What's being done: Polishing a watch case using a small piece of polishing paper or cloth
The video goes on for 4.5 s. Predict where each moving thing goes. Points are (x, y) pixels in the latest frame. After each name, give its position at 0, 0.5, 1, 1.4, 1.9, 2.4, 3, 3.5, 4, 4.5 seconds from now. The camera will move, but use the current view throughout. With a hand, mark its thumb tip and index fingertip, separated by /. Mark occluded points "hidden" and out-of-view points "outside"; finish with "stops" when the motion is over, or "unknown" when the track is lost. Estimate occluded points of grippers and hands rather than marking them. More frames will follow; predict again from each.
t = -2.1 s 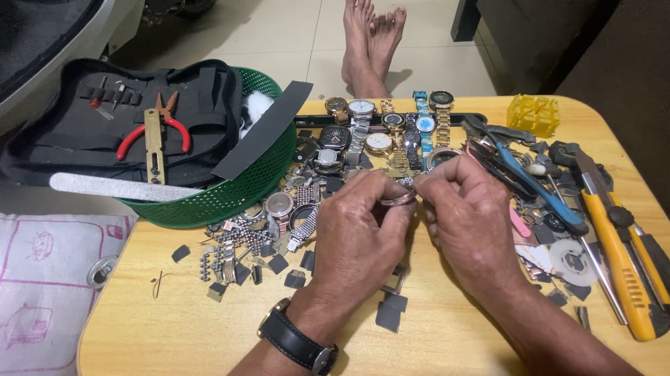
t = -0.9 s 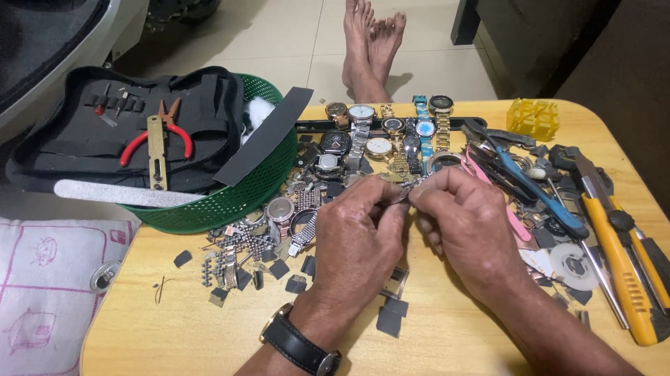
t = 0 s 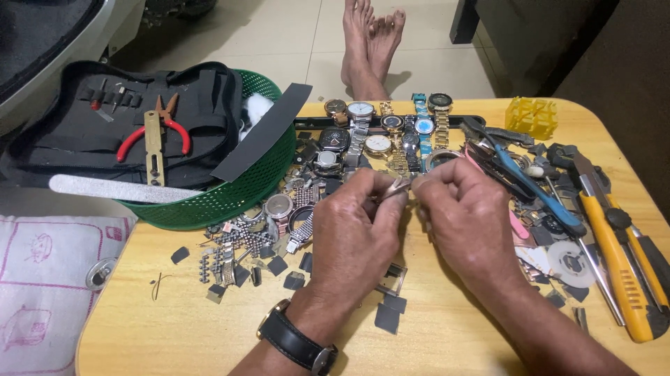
left hand: (399, 198)/(400, 196) (405, 203)/(404, 201) (406, 201)/(405, 198) (399, 190)/(397, 188) (405, 203)/(402, 204) (406, 205)/(404, 209) (406, 203)/(404, 204) (406, 203)/(403, 199) stops

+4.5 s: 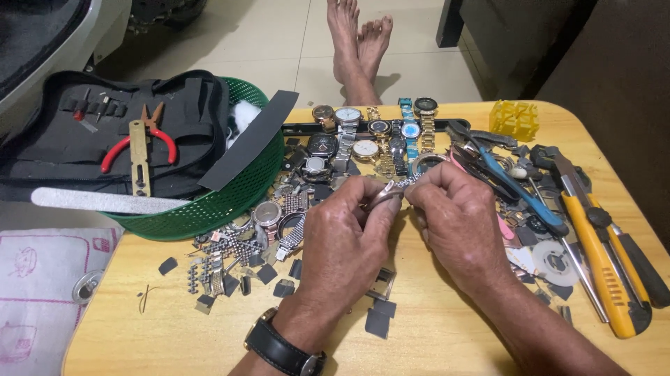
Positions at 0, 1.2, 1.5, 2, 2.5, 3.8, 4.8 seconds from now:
right hand: (413, 192)/(411, 203) (424, 183)/(420, 186) (416, 193)/(410, 206) (416, 190)/(410, 206) (413, 192)/(408, 205) (411, 189)/(409, 203) (407, 192)/(401, 205)

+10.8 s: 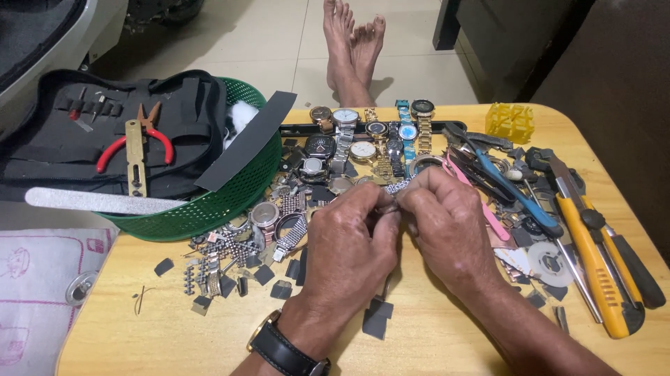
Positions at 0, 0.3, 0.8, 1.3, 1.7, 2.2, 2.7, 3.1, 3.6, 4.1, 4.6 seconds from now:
left hand: (393, 215)/(393, 218) (391, 212)/(392, 218) (394, 218)/(394, 225) (390, 216)/(392, 218) (392, 216)/(395, 217) (397, 216)/(397, 220) (396, 216)/(398, 218) (393, 216)/(394, 214) (391, 216)/(391, 217) (398, 216)/(396, 220) (399, 213)/(397, 195)

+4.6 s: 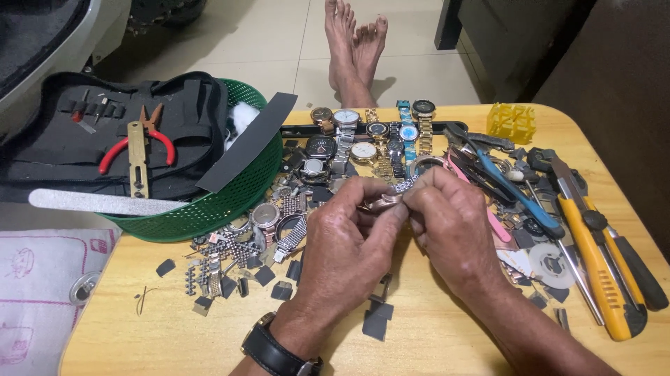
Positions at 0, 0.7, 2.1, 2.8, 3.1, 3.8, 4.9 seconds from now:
left hand: (399, 215)/(397, 197) (391, 207)/(392, 208) (381, 198)/(389, 199) (384, 198)/(392, 196) (385, 199)/(392, 201) (393, 201)/(391, 201) (383, 196)/(388, 200)

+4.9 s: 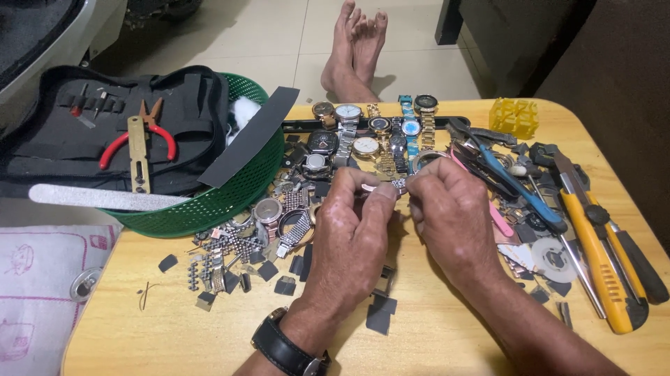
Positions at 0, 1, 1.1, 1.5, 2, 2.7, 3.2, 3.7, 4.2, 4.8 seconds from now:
left hand: (386, 190)/(390, 194) (387, 184)/(390, 178) (389, 189)/(394, 181) (398, 203)/(398, 189) (395, 203)/(399, 192) (389, 198)/(391, 185) (384, 186)/(386, 179) (392, 190)/(393, 193) (396, 194)/(399, 195) (391, 196)/(400, 199)

